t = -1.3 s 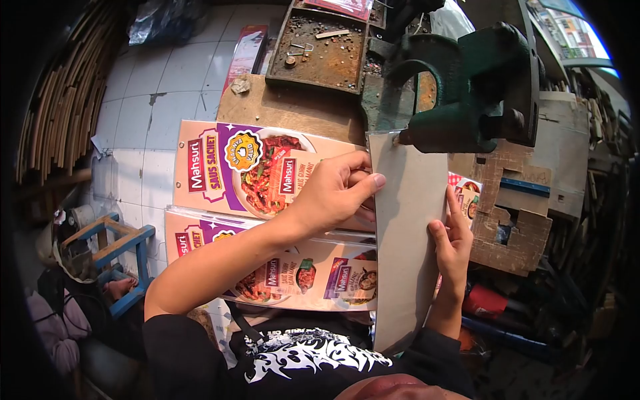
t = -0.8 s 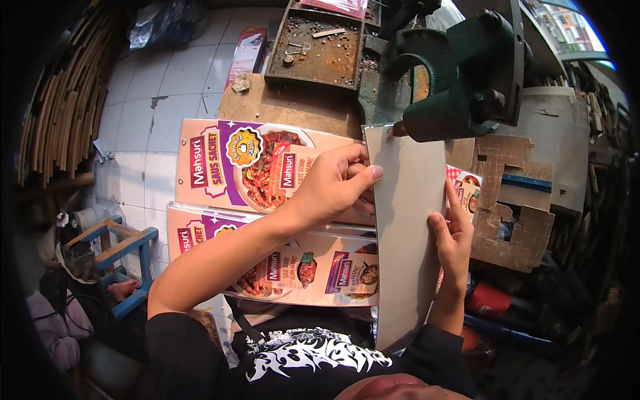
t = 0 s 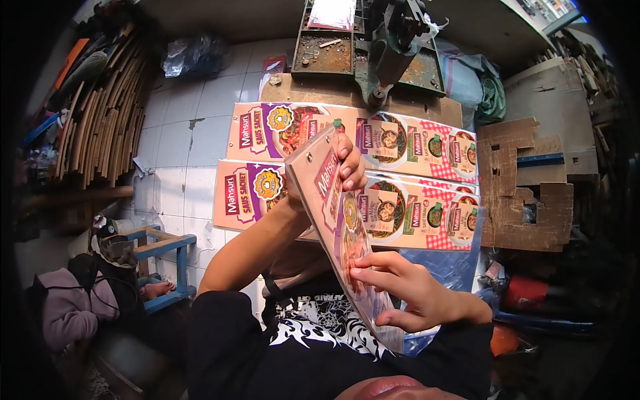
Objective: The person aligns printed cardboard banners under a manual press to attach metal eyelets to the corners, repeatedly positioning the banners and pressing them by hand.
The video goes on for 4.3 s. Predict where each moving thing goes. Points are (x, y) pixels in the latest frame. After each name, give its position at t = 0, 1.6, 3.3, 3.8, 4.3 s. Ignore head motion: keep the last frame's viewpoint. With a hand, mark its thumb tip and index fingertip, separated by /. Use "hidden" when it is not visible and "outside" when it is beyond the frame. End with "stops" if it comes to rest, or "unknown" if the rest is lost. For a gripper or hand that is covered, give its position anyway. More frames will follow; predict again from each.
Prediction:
printed Mahsuri cardboard banner: (347, 235) (362, 143) (358, 138) stops
left hand: (328, 145)/(339, 156) (237, 127)/(235, 119) unknown
right hand: (375, 321)/(359, 272) (479, 141)/(480, 143) unknown

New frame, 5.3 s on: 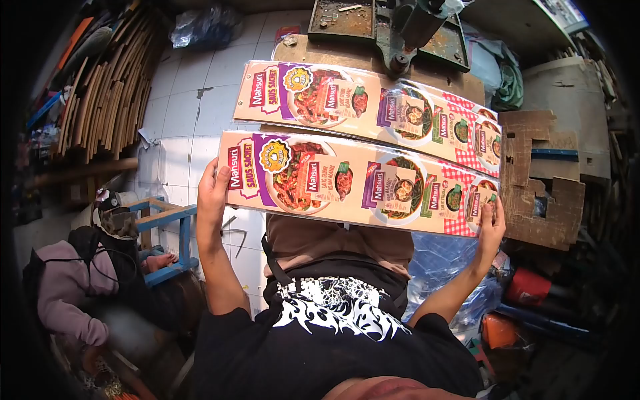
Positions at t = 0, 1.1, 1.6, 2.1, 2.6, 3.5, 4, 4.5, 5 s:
left hand: (226, 165)/(229, 158) (223, 166)/(229, 161) (224, 165)/(227, 153) (226, 163)/(220, 151) (321, 159)/(337, 130) (321, 191)/(336, 161) (229, 152)/(220, 139) (226, 157)/(215, 156) (217, 159)/(212, 150)
right hand: (487, 204)/(493, 196) (491, 216)/(496, 209) (486, 212)/(493, 203) (501, 195)/(514, 186) (470, 62)/(469, 58) (411, 55)/(412, 51) (468, 129)/(474, 112) (489, 214)/(493, 212) (490, 213)/(494, 208)

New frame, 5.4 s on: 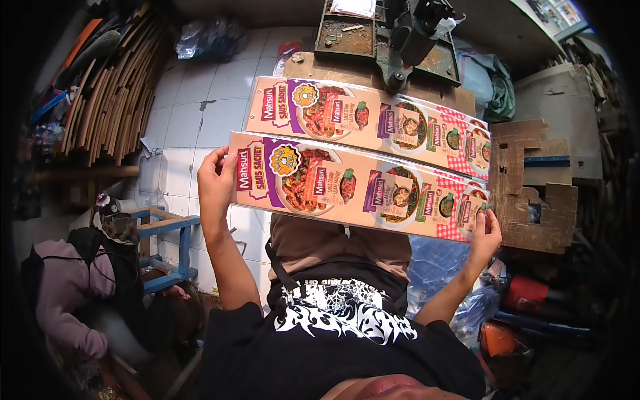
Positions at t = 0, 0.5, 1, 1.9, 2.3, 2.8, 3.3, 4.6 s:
printed Mahsuri cardboard banner: (363, 188) (368, 197) (379, 183) (380, 172) (380, 171) (386, 175) (412, 180) (412, 167)
left hand: (232, 154)/(229, 149) (194, 163)/(197, 150) (252, 125)/(249, 106) (293, 121)/(281, 103) (293, 121)/(281, 103) (316, 120)/(306, 98) (390, 107)/(387, 88) (375, 91)/(380, 95)
right hand: (482, 213)/(489, 208) (496, 212)/(499, 207) (540, 259)/(525, 263) (447, 72)/(448, 71) (446, 59)/(448, 63) (486, 116)/(479, 109) (478, 165)/(469, 166) (442, 152)/(445, 171)

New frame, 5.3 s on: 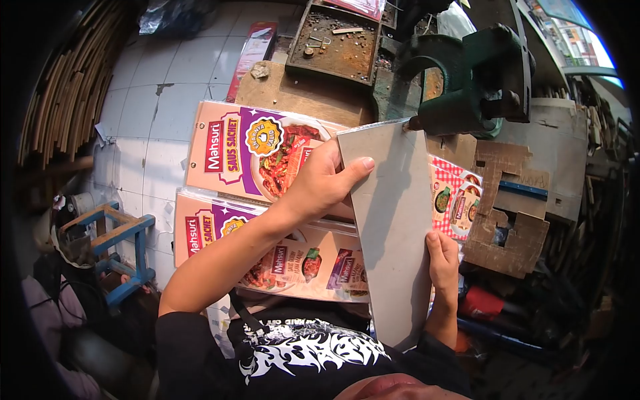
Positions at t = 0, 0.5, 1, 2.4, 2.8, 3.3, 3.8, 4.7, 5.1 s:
printed Mahsuri cardboard banner: (394, 228) (395, 230) (395, 239) (372, 255) (372, 255) (393, 253) (409, 228) (412, 220) (412, 221)
left hand: (372, 160)/(375, 155) (372, 159)/(376, 152) (373, 165)/(378, 155) (338, 203)/(345, 184) (337, 201)/(343, 183) (379, 196)/(380, 186) (393, 167)/(395, 160) (394, 166)/(400, 154) (394, 167)/(399, 155)
right hand: (432, 231)/(430, 252) (432, 231)/(428, 252) (435, 235)/(427, 252) (411, 133)/(412, 109) (415, 138)/(417, 115) (423, 264)/(440, 225) (436, 231)/(455, 199) (435, 227)/(450, 199) (435, 226)/(449, 198)

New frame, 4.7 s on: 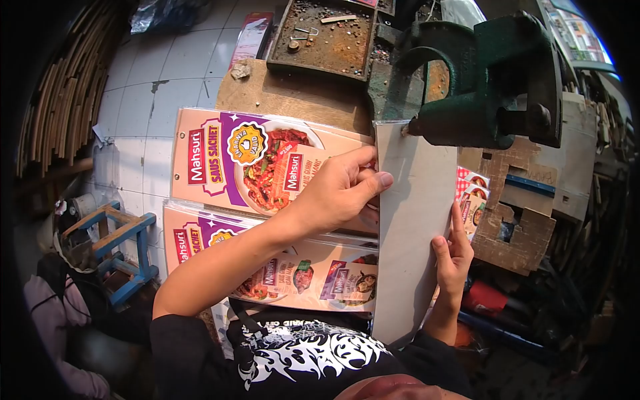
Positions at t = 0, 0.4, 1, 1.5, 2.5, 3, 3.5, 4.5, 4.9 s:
printed Mahsuri cardboard banner: (412, 228) (411, 229) (380, 288) (307, 367) (351, 209) (345, 178) stops
printed Mahsuri cardboard banner: (318, 277) (318, 277) (318, 277) (318, 277) (318, 277) (318, 277) (324, 273) (304, 277) (319, 270)
left hand: (390, 177)/(398, 161) (390, 178)/(397, 161) (357, 240)/(376, 245) (237, 361)/(242, 365) (138, 217)/(148, 175) (158, 235)/(142, 212) (164, 261)/(159, 250) (168, 257)/(151, 244) (179, 252)/(156, 240)
right hand: (436, 237)/(453, 205) (436, 236)/(453, 205) (409, 391)/(398, 353) (442, 336)/(436, 323) (488, 259)/(484, 242) (474, 263)/(486, 252) (458, 279)/(461, 274) (457, 279)/(463, 271) (457, 268)/(465, 261)

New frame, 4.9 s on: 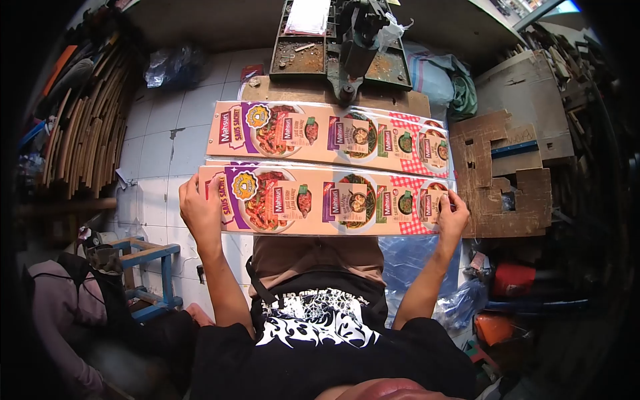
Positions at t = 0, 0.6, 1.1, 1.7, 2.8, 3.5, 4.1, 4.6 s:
printed Mahsuri cardboard banner: (320, 201) (321, 186) (321, 186) (298, 216) (369, 132) (356, 93) (358, 101) (359, 110)
left hand: (215, 177)/(197, 174) (209, 171)/(200, 171) (194, 169)/(190, 159) (157, 205)/(147, 179) (321, 133)/(331, 135) stops
right hand: (444, 196)/(450, 191) (452, 194)/(454, 190) (457, 192)/(460, 185) (512, 234)/(504, 217) (420, 99)/(418, 96) (383, 77)/(386, 76) (383, 75)/(387, 76) (384, 62)/(387, 62)

